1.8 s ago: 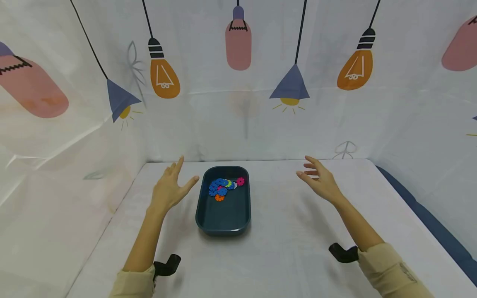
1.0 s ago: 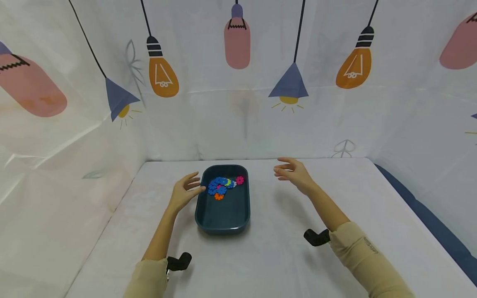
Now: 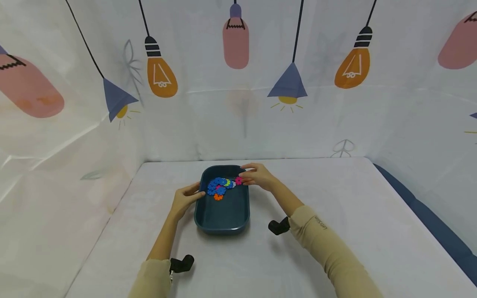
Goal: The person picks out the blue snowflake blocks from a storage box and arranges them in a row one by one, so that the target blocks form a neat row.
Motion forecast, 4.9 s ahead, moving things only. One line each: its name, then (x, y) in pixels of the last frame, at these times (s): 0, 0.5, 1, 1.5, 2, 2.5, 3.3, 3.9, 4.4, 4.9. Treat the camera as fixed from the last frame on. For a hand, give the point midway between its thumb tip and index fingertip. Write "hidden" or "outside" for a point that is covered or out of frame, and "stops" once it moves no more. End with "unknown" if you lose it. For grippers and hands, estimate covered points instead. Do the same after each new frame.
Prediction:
right hand: (241, 172) (226, 174) (222, 178) (223, 182) (222, 185) (217, 189) (213, 194) (212, 205) (203, 209) (202, 208)

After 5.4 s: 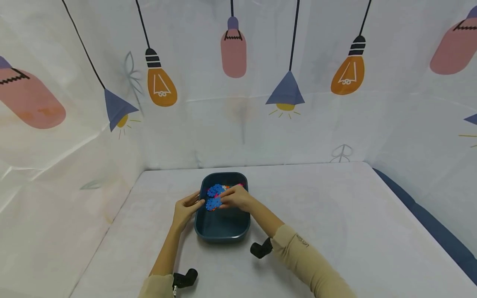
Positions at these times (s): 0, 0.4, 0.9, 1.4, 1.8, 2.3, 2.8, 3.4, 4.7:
blue snowflake block: (215, 203) (248, 183) (266, 188) (265, 192) stops
right hand: (219, 202) (252, 183) (271, 187) (271, 192) (271, 193) (260, 184) (237, 180) (217, 187) (215, 198)

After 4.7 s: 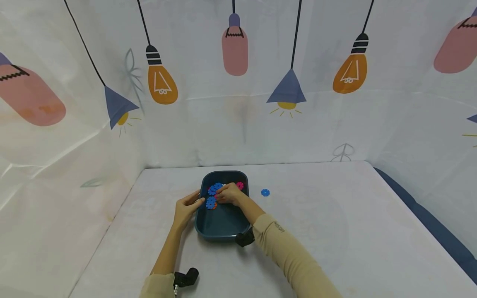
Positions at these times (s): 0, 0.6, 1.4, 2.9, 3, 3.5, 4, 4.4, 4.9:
blue snowflake block: (212, 201) (207, 202) (208, 197) (276, 188) (278, 189) (278, 193) (276, 193) stops
right hand: (215, 196) (207, 203) (209, 199) (282, 188) stops

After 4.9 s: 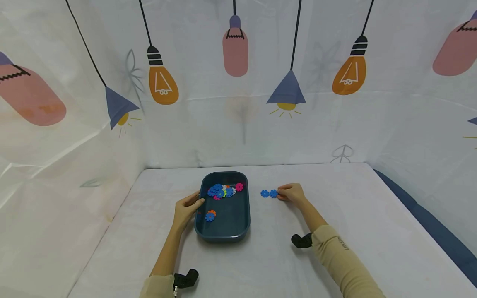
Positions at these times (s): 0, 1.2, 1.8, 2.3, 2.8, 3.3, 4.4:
right hand: (280, 192) (253, 184) (229, 193) (215, 202) (211, 211) (213, 213) (199, 226)

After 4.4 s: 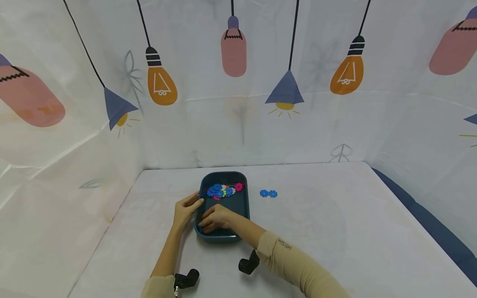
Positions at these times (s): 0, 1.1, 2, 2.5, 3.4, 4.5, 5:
blue snowflake block: hidden (228, 202) (281, 191) (286, 193) (283, 195) stops
right hand: (199, 226) (231, 201) (287, 191) (293, 193) (289, 192) (282, 184) (247, 171)

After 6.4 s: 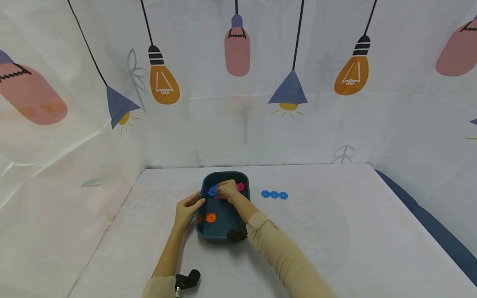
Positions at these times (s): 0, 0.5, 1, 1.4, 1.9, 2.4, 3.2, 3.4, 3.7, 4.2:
blue snowflake block: (212, 192) (211, 192) (212, 192) (208, 196) (207, 195) (213, 193) (236, 187) (248, 185) (265, 184) (284, 187)
right hand: (215, 190) (211, 191) (213, 192) (207, 195) (206, 197) (215, 193) (240, 185) (253, 184) (270, 184) (291, 187)

